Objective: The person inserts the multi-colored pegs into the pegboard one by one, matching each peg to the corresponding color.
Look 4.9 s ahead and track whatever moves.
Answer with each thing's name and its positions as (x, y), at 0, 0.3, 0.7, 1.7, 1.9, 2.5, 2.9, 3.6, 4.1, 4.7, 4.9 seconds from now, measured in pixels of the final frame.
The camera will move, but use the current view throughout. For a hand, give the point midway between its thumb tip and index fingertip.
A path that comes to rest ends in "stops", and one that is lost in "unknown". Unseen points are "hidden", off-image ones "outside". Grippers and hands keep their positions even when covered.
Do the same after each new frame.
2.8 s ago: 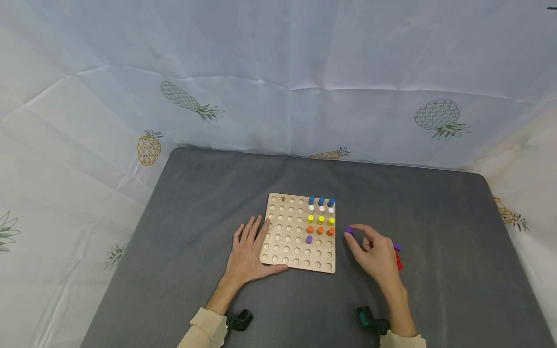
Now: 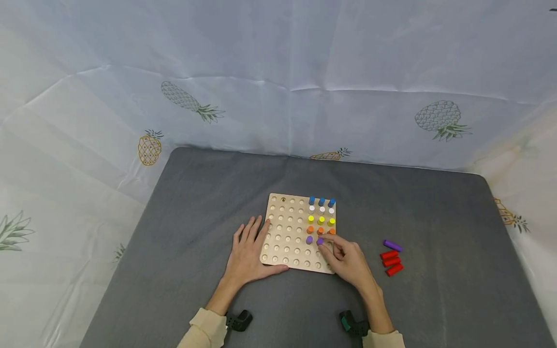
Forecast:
purple peg: (393, 246) (393, 246) (393, 246) (393, 246) (393, 246) (393, 246) (393, 244) (391, 241) (386, 238) (378, 237) (372, 236)
right hand: (319, 247) (322, 247) (334, 247) (371, 244) (378, 244) (386, 245) (388, 245) (390, 242) (386, 242) (377, 241) (372, 241)

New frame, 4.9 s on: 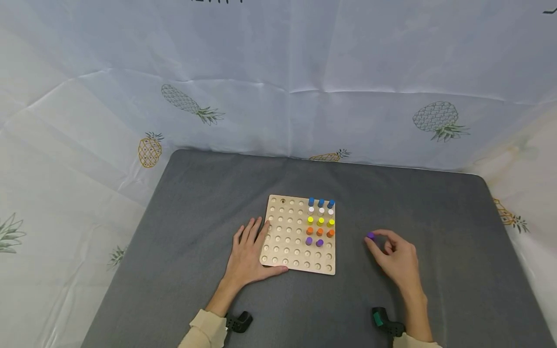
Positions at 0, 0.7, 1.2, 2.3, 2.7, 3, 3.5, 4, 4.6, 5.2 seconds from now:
purple peg: (372, 236) (355, 237) (341, 238) (331, 243) stops
right hand: (371, 241) (353, 241) (338, 244) (330, 249) (329, 249) (330, 250) (343, 250) (354, 251) (371, 255) (381, 259)

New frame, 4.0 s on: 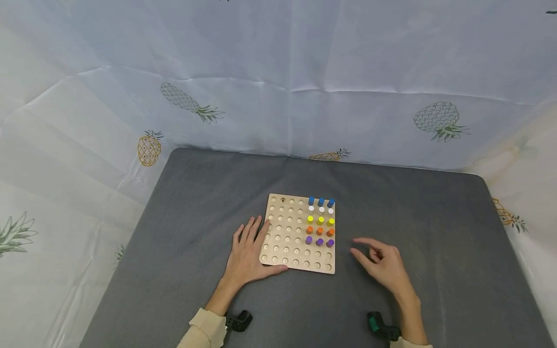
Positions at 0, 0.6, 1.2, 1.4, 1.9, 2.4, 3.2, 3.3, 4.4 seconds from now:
red peg: (389, 256) (389, 256) (389, 256) (389, 256) (389, 258) (389, 252) (390, 254) (389, 252) (381, 245)
right hand: (354, 250) (370, 255) (380, 258) (382, 259) (383, 259) (381, 252) (383, 255) (382, 254) (379, 248)

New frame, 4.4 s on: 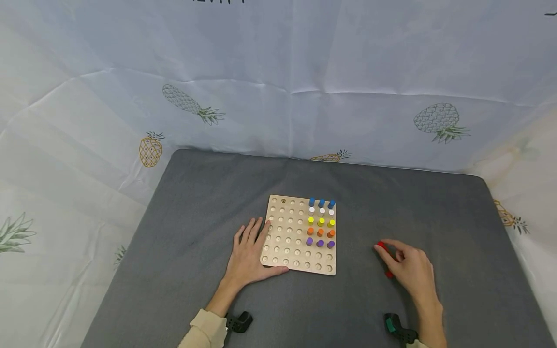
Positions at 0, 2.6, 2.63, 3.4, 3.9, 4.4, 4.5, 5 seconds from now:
red peg: (382, 246) (329, 251) (329, 251) (310, 252) stops
right hand: (380, 250) (327, 257) (326, 257) (307, 258) stops

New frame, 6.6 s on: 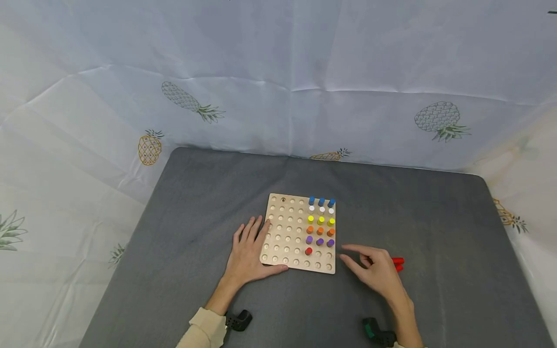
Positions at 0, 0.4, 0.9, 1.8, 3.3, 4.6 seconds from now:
red peg: (397, 261) (397, 261) (397, 261) (394, 260) (383, 249) (354, 248)
right hand: (343, 257) (358, 257) (382, 259) (387, 262) (382, 254) (354, 254)

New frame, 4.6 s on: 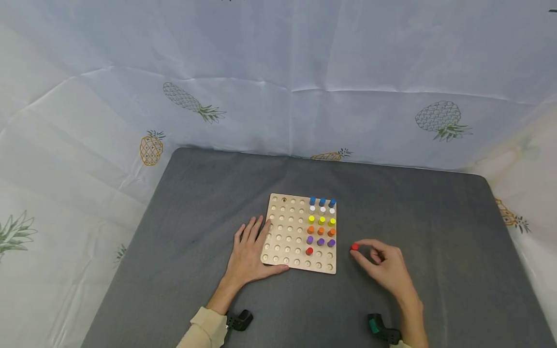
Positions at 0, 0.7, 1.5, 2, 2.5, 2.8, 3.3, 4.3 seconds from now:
red peg: (355, 247) (333, 250) (321, 253) stops
right hand: (354, 254) (333, 256) (319, 259) (318, 260) (319, 259) (326, 258) (341, 260) (382, 269)

